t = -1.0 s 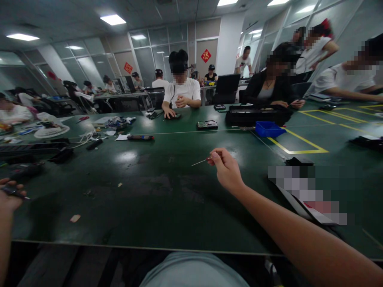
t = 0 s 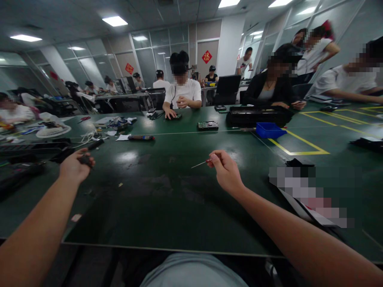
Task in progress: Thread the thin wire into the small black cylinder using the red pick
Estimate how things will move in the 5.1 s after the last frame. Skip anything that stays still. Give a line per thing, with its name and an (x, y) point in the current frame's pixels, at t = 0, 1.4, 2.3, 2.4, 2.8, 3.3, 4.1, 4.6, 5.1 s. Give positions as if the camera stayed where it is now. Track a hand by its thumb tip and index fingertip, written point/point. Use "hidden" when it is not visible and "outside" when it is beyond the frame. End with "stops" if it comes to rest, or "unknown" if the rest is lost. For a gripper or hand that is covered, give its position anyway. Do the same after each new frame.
right hand: (212, 155)/(209, 158) (214, 154)/(211, 156) (205, 159)/(213, 167) (205, 160)/(211, 167) (206, 163)/(205, 164) (210, 159)/(206, 161) (214, 151)/(209, 156) (219, 148)/(215, 154) (207, 156)/(213, 167)

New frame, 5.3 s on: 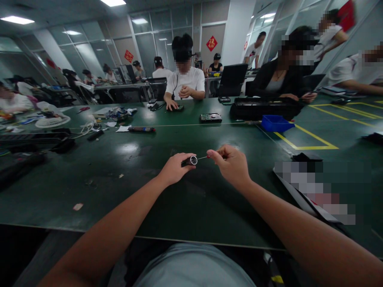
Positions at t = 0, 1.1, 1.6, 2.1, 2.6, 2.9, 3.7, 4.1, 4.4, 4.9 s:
small black cylinder with silver rim: (190, 161) (190, 161) (190, 161) (191, 162) (191, 161) (189, 159) (189, 162) (187, 157) (179, 154) (193, 162)
left hand: (194, 167)/(196, 156) (193, 167)/(196, 157) (194, 167)/(196, 156) (195, 167)/(199, 157) (194, 166)/(196, 156) (193, 165)/(195, 154) (192, 167)/(196, 157) (191, 163)/(192, 153) (183, 151)/(184, 147) (195, 164)/(199, 161)
right hand: (209, 151)/(216, 160) (213, 151)/(209, 148) (213, 148)/(210, 150) (218, 142)/(215, 149) (214, 147)/(211, 150) (213, 147)/(211, 149) (214, 149)/(211, 151) (213, 149)/(211, 152) (215, 148)/(212, 152) (217, 147)/(214, 149)

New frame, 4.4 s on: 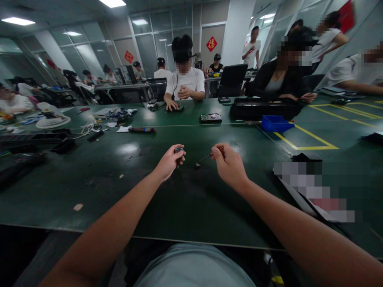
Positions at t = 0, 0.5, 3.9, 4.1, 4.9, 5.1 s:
small black cylinder with silver rim: (179, 154) (193, 162) hidden hidden (36, 165) (64, 153)
left hand: (183, 151)/(184, 147) (196, 164)/(199, 161) unknown

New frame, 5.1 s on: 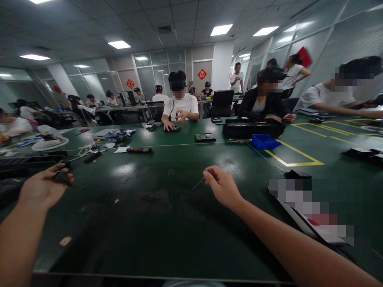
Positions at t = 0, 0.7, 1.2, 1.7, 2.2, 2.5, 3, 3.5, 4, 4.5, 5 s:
small black cylinder with silver rim: (62, 178) (178, 173) (187, 181) stops
left hand: (61, 176)/(65, 169) (184, 180)/(186, 173) (189, 186)/(193, 177) stops
right hand: (205, 173)/(203, 176) (207, 171)/(205, 171) (209, 170)/(207, 172) (207, 172)/(205, 171) (205, 171)/(207, 176) (204, 175)/(206, 177) (208, 172)/(204, 172) (208, 172)/(204, 170) (208, 170)/(205, 172) (214, 164)/(213, 170) (209, 169)/(207, 172)

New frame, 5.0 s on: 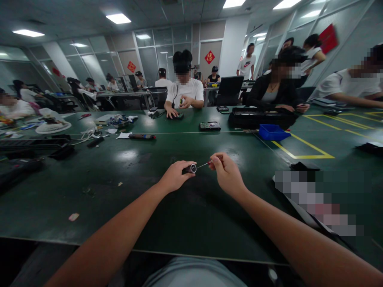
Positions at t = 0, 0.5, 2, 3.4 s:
left hand: (194, 174)/(197, 165) (193, 174)/(196, 163) (193, 174)/(195, 165) (198, 172)/(198, 174)
right hand: (213, 156)/(210, 159) (214, 157)/(211, 159) (214, 158)/(212, 161) (223, 156)/(218, 156)

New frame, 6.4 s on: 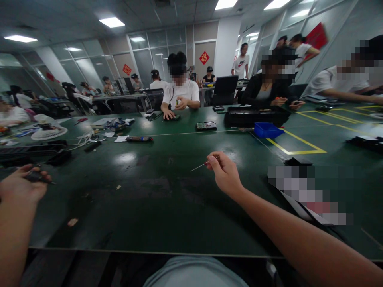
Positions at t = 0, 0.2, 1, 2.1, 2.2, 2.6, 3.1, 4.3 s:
small black cylinder with silver rim: hidden hidden (195, 171) (188, 168) stops
red-handled metal pick: (205, 163) (205, 164) (205, 172) (205, 162) (204, 165) (204, 164) (204, 164) (207, 162)

